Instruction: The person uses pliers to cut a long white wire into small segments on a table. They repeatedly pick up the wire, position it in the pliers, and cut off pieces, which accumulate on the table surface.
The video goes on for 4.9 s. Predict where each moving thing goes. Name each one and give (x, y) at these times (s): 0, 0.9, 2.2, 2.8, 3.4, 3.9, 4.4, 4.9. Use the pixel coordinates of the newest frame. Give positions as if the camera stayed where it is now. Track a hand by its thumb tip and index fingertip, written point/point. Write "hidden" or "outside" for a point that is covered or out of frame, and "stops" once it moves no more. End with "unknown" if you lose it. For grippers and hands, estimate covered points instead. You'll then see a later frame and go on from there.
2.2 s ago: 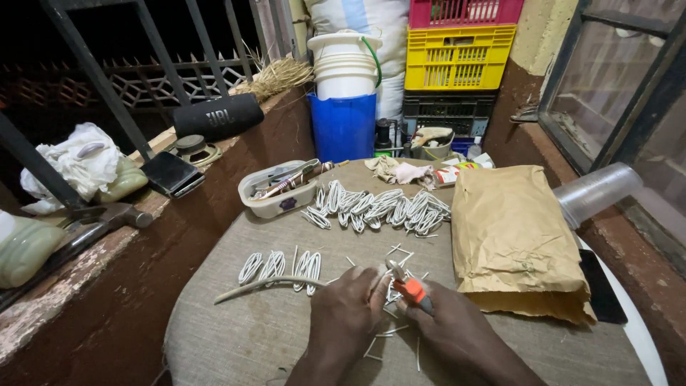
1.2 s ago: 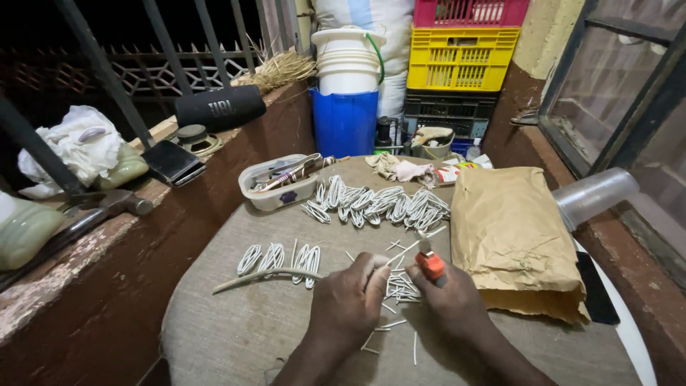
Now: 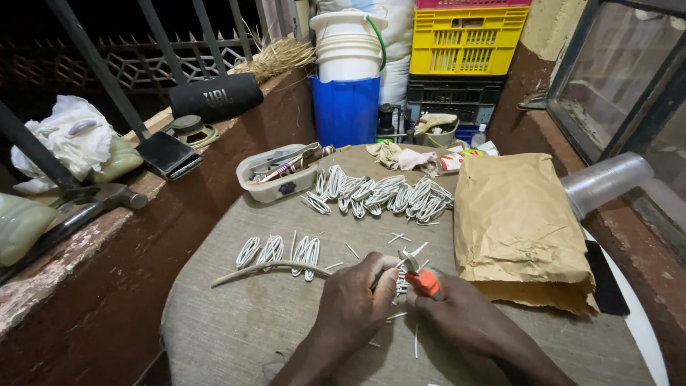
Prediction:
orange-handled cutting pliers: (423, 281) (410, 271) (407, 298) (405, 298) (407, 294) stops
short length of white wire: (397, 265) (388, 251) (372, 262) (382, 260) (383, 255) (393, 263) stops
left hand: (394, 274)/(396, 269) (377, 263)/(394, 253) (364, 265)/(376, 269) (376, 269)/(380, 269) (377, 265)/(382, 268) (387, 270)/(385, 278) (388, 270)/(394, 279) (392, 270)/(395, 273)
right hand: (417, 305)/(410, 306) (394, 279)/(395, 286) (405, 308)/(427, 324) (415, 308)/(426, 322) (422, 311)/(416, 315) (423, 316)/(401, 305) (398, 295)/(395, 279) (397, 290)/(413, 305)

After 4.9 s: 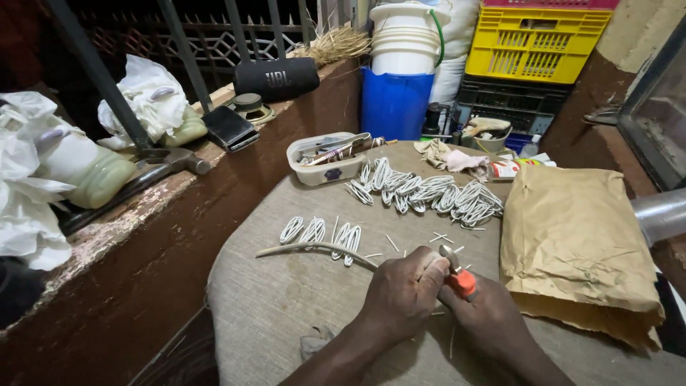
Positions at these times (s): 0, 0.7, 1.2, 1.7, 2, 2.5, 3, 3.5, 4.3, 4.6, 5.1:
orange-handled cutting pliers: (462, 281) (474, 307) (473, 329) (468, 355) stops
long coiled white wire: (352, 243) (358, 237) (363, 232) (390, 222) (427, 274) (440, 280) (467, 276) (476, 306) (485, 352) (454, 333) (445, 295)
left hand: (443, 263)/(442, 267) (367, 232)/(367, 237) (362, 243)/(351, 240) (392, 237)/(391, 226) (437, 281)/(448, 242) (435, 299)/(425, 288) (471, 293)/(439, 285) (486, 318)/(469, 318) (508, 311)/(492, 332) (477, 288)/(479, 320) (424, 257)/(424, 267)
right hand: (437, 286)/(451, 303) (451, 312)/(468, 338) (446, 353)/(460, 345) (433, 290)/(438, 292) (448, 275)/(446, 261) (433, 289)/(451, 286) (515, 243)/(510, 262) (511, 238)/(499, 287) (505, 238)/(503, 296) (472, 252)/(482, 297) (534, 241)/(507, 263)

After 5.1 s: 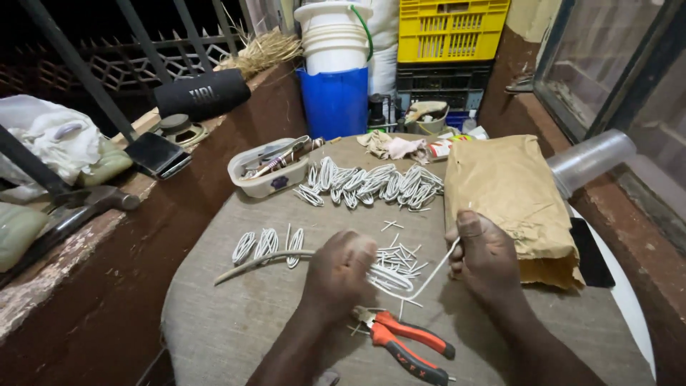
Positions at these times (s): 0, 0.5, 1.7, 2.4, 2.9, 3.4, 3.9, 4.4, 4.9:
long coiled white wire: (394, 281) (418, 285) (416, 290) (430, 297) (429, 269) (422, 256) (418, 271) (412, 293) (404, 302)
left hand: (367, 249)/(370, 259) (414, 297)/(395, 285) (414, 292)/(395, 310) (419, 320)/(407, 297) (410, 278)/(382, 268) (405, 265)/(352, 269) (401, 291)/(381, 280) (413, 296)/(395, 311) (372, 260)/(383, 263)
right hand: (463, 213)/(445, 238) (468, 211)/(447, 229) (477, 204)/(459, 225) (533, 184)/(509, 199) (563, 191)/(536, 200) (539, 202)/(514, 212) (512, 197)/(467, 205) (469, 207)/(448, 238) (542, 187)/(511, 214)

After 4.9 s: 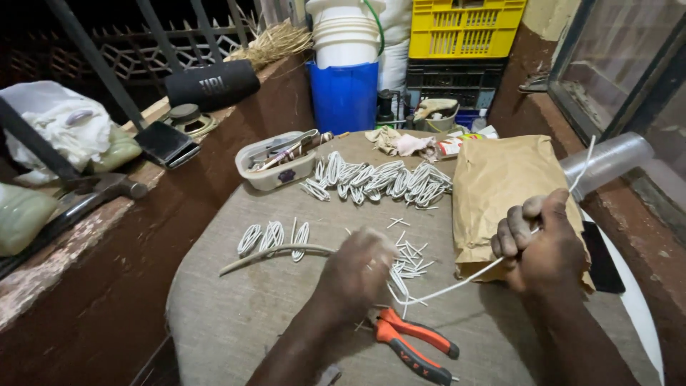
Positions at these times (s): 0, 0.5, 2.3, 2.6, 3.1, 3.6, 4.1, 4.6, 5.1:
long coiled white wire: (414, 299) (444, 272) (490, 294) (477, 274) (344, 305) (319, 313) (317, 300) (323, 309) (229, 304)
left hand: (382, 256)/(393, 259) (417, 294)/(387, 286) (452, 311)/(436, 317) (427, 290)/(401, 297) (288, 320)/(266, 326) (292, 319)/(258, 306) (302, 309)/(275, 301) (315, 317)/(293, 324) (321, 315)/(305, 309)
right hand: (562, 188)/(528, 215) (607, 191)/(567, 225) unknown

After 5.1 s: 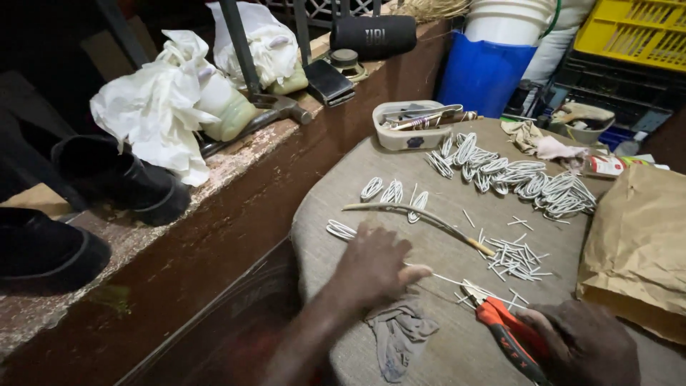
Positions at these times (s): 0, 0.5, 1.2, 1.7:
orange-handled cutting pliers: (497, 317) (511, 325) (566, 313) (593, 342)
long coiled white wire: (354, 236) (375, 247) (384, 245) (401, 243)
left hand: (434, 275)/(412, 265) (499, 306)/(486, 301) (519, 277)/(522, 267) (542, 282)/(537, 279)
right hand: (527, 317)/(521, 310) (496, 340)/(529, 348) (602, 346)/(568, 348) outside/(555, 353)

